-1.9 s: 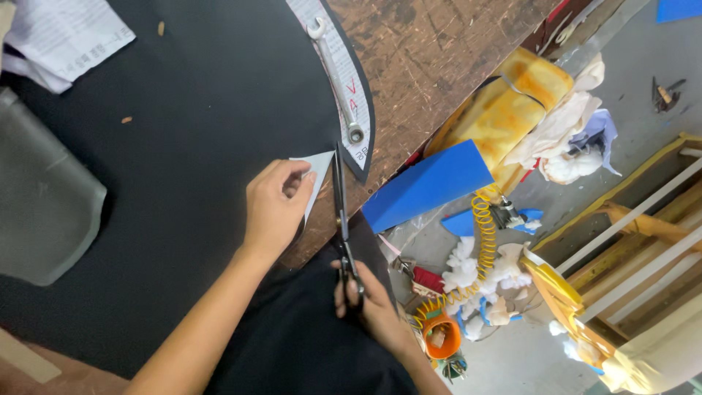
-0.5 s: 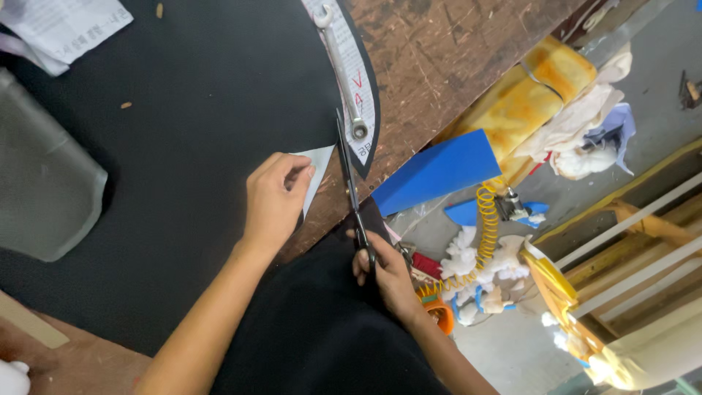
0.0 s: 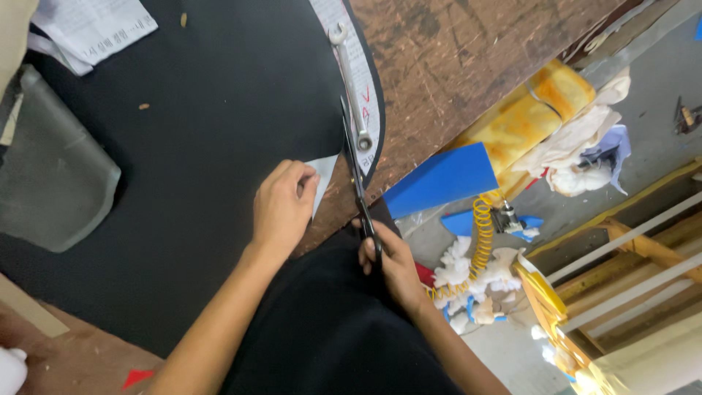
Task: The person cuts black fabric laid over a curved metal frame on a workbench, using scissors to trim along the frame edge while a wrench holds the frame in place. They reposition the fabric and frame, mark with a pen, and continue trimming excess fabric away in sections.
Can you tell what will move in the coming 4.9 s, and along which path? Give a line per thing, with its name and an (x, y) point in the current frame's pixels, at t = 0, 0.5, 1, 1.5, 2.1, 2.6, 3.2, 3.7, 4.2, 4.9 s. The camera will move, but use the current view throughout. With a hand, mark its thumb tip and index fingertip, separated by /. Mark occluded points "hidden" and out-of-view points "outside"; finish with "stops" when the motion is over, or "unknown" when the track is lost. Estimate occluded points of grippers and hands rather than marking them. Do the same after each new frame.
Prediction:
black-handled scissors: (359, 187) (362, 177) (364, 162) (368, 149) (366, 133) (361, 106) (358, 87) (354, 63) (349, 44) (340, 14)
left hand: (317, 177)/(311, 177) (310, 177)/(304, 175) (288, 139)/(282, 135) (300, 78)/(280, 27) (299, 77)/(281, 26) (298, 73)/(279, 21) (298, 75)/(262, 10) stops
right hand: (366, 241)/(355, 225) (372, 230)/(361, 216) (381, 216)/(367, 203) (385, 200)/(372, 187) (390, 183)/(375, 172) (388, 163)/(375, 152) (391, 143)/(378, 134) (392, 117)/(377, 110) (389, 98)/(375, 93) (395, 67)/(380, 55)

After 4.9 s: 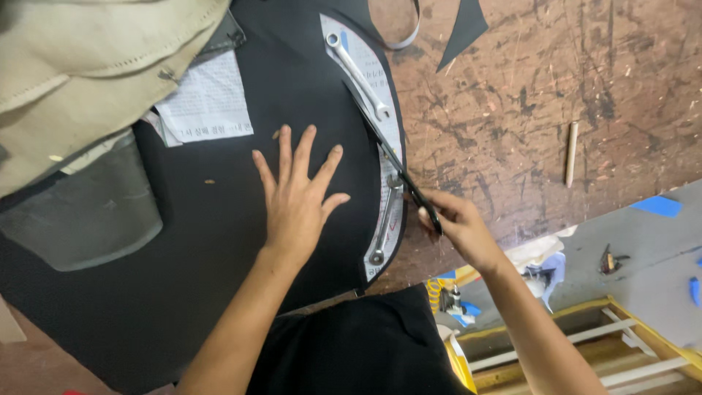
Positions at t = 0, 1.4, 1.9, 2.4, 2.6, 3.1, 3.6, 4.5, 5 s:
black-handled scissors: (392, 157) (387, 131) (348, 139) (338, 131) (335, 128) (331, 114) (353, 159) (419, 39) (400, 27)
large black fabric sheet: (248, 200) (248, 200) (220, 201) (217, 203) (217, 203) (214, 199) (212, 193) (258, 170) (258, 170)
left hand: (347, 199)/(339, 150) (345, 199)/(335, 154) (292, 169)/(287, 145) (294, 171)/(287, 146) (293, 172)/(288, 147) (295, 177)/(288, 151) (289, 172)/(293, 150) (368, 116)/(351, 76) (372, 120)/(352, 81)
right hand: (421, 216)/(411, 196) (421, 187)/(410, 173) (364, 192)/(351, 181) (348, 193)/(339, 178) (344, 190)/(335, 176) (332, 178)/(325, 166) (367, 221)/(359, 201) (484, 57)/(455, 54) (462, 42)/(434, 46)

